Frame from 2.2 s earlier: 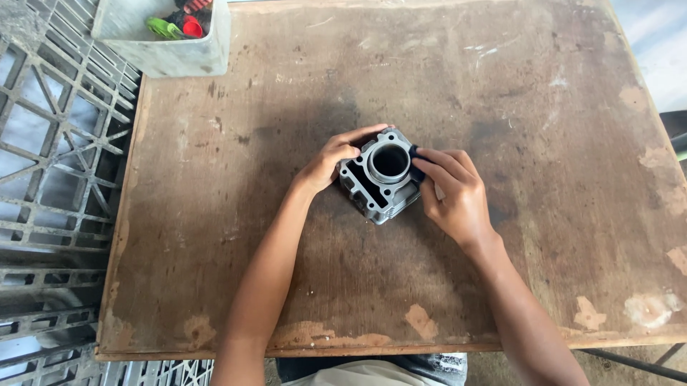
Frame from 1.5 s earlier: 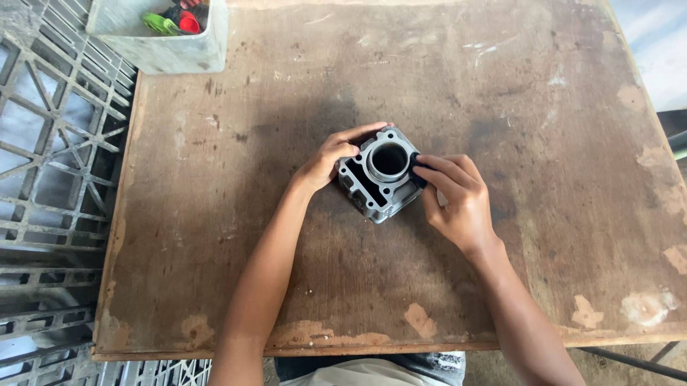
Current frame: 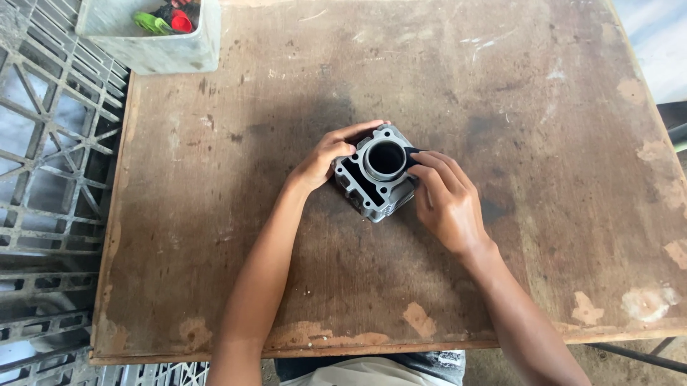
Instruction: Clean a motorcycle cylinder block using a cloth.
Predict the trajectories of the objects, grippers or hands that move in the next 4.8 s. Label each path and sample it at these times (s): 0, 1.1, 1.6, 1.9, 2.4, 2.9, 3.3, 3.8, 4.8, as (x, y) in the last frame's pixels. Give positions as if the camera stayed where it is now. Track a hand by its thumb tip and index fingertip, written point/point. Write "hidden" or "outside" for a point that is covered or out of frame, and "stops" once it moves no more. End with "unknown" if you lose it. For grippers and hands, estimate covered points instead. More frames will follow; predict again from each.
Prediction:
right hand: (425, 173)/(409, 169) (417, 178)/(415, 173) (418, 170)/(418, 165) (421, 164)/(416, 156) (415, 175)/(407, 161) (412, 176)/(408, 154) (418, 176)/(408, 158) (420, 185)/(411, 165) (423, 178)/(421, 159)

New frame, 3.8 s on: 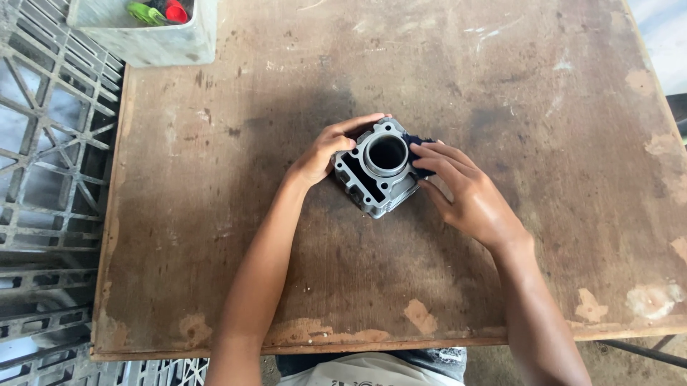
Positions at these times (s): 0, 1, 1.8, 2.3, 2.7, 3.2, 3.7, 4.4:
dark blue cloth: (419, 153) (416, 155) (408, 144) (414, 150) (412, 146) (410, 152) (407, 141) (411, 149)
right hand: (423, 181)/(415, 160) (427, 173)/(424, 154) (425, 161)/(410, 149) (432, 165)/(413, 154) (430, 162)/(412, 150) (435, 169)/(411, 155) (430, 159)/(407, 143) (431, 169)/(410, 155)

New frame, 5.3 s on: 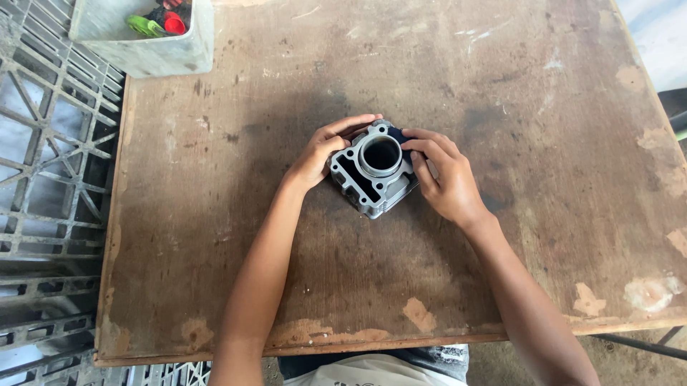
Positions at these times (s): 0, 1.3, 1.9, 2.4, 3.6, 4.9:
right hand: (416, 153)/(402, 144) (410, 176)/(401, 139) (407, 175)/(401, 139) (408, 176)/(401, 143) (417, 172)/(402, 144) (424, 165)/(405, 144)

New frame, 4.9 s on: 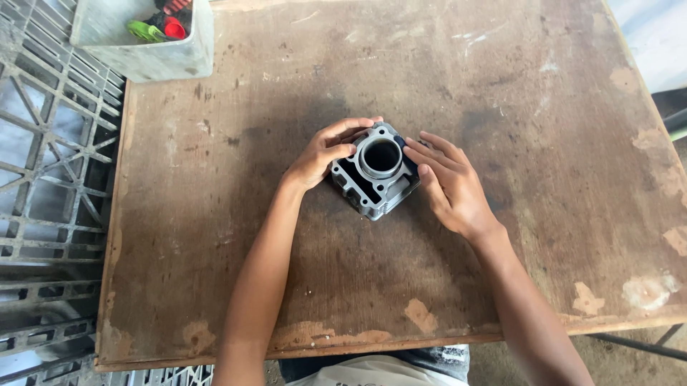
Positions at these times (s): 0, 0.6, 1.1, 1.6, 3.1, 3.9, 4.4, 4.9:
left hand: (357, 151)/(372, 122) (357, 152)/(373, 121) (355, 152)/(372, 119) (356, 151)/(366, 109) (357, 151)/(371, 117) stops

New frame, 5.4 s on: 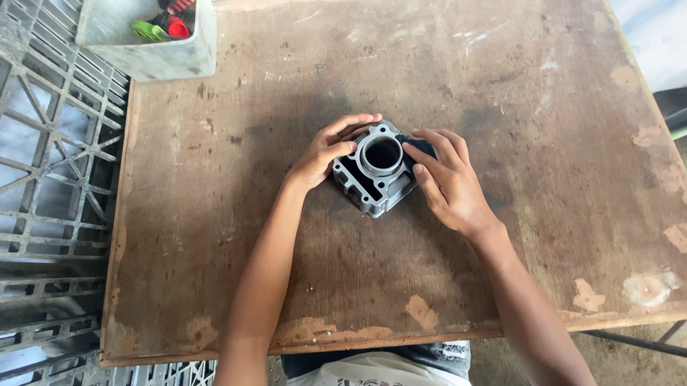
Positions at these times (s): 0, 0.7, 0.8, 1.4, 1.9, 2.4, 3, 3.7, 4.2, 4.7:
dark blue cloth: (416, 149) (418, 150) (413, 145) (416, 153) (410, 151) (402, 144) (408, 150) (409, 153) (395, 135) (408, 151)

